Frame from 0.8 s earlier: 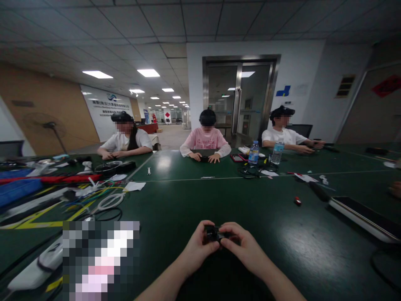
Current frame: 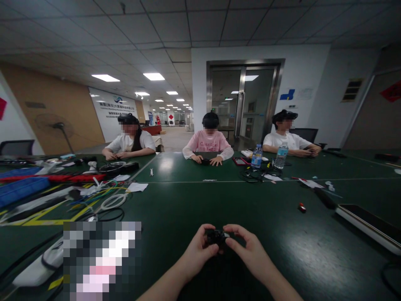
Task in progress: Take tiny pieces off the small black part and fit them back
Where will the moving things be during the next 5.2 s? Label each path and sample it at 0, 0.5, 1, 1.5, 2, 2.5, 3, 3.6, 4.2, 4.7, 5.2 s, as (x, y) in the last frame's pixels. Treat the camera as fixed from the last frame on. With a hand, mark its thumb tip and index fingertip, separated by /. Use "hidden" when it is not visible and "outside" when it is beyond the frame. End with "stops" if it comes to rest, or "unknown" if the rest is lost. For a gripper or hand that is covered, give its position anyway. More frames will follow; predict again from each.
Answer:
tiny dark metal piece: (226, 235) (240, 220) (243, 220) (228, 231) hidden hidden hidden hidden hidden hidden hidden
right hand: (226, 238)/(223, 232) (242, 225)/(240, 214) (245, 224)/(243, 216) (231, 234)/(226, 227) (224, 249)/(218, 242) (225, 250)/(220, 240) (226, 247)/(220, 240) (226, 244)/(220, 236) (226, 245)/(220, 233) (224, 250)/(220, 237) (224, 247)/(219, 239)

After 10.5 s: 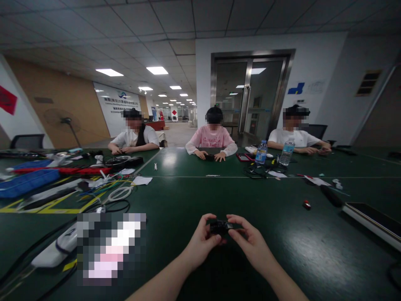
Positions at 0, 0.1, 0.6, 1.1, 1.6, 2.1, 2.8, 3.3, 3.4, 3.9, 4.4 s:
tiny dark metal piece: (230, 225) (232, 224) (242, 215) (246, 213) (241, 214) (228, 227) hidden hidden hidden hidden hidden
right hand: (230, 231)/(226, 223) (232, 228)/(228, 220) (244, 218)/(242, 208) (247, 215)/(244, 206) (243, 218)/(239, 209) (231, 230)/(227, 222) (228, 238)/(222, 231) (228, 237)/(223, 222) (228, 236)/(223, 221) (227, 241)/(221, 226) (228, 239)/(220, 230)

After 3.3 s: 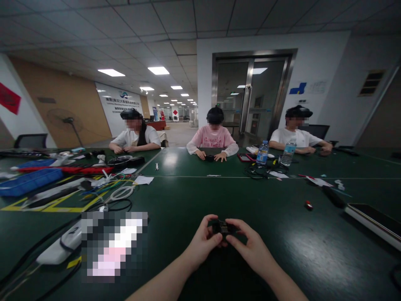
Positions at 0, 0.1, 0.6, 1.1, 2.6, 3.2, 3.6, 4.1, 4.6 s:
right hand: (229, 236)/(224, 221) (229, 236)/(224, 221) (228, 240)/(222, 225) (229, 238)/(222, 229) (229, 235)/(224, 224) (229, 236)/(223, 228) stops

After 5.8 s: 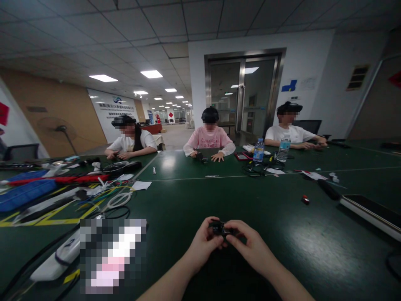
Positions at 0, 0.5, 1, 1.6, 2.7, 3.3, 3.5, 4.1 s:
tiny dark metal piece: hidden hidden hidden hidden (249, 212) (244, 214) (233, 222) hidden
right hand: (229, 236)/(223, 228) (229, 238)/(223, 229) (229, 236)/(223, 229) (229, 235)/(223, 228) (248, 215)/(247, 205) (245, 218)/(243, 209) (236, 226)/(233, 218) (229, 239)/(222, 231)

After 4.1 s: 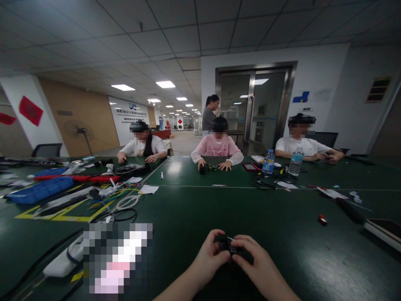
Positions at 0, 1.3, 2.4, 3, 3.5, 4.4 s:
left hand: (232, 255)/(225, 236) (230, 258)/(222, 228) (231, 250)/(226, 238) stops
right hand: (236, 256)/(229, 247) (237, 249)/(231, 233) (236, 252)/(230, 244) stops

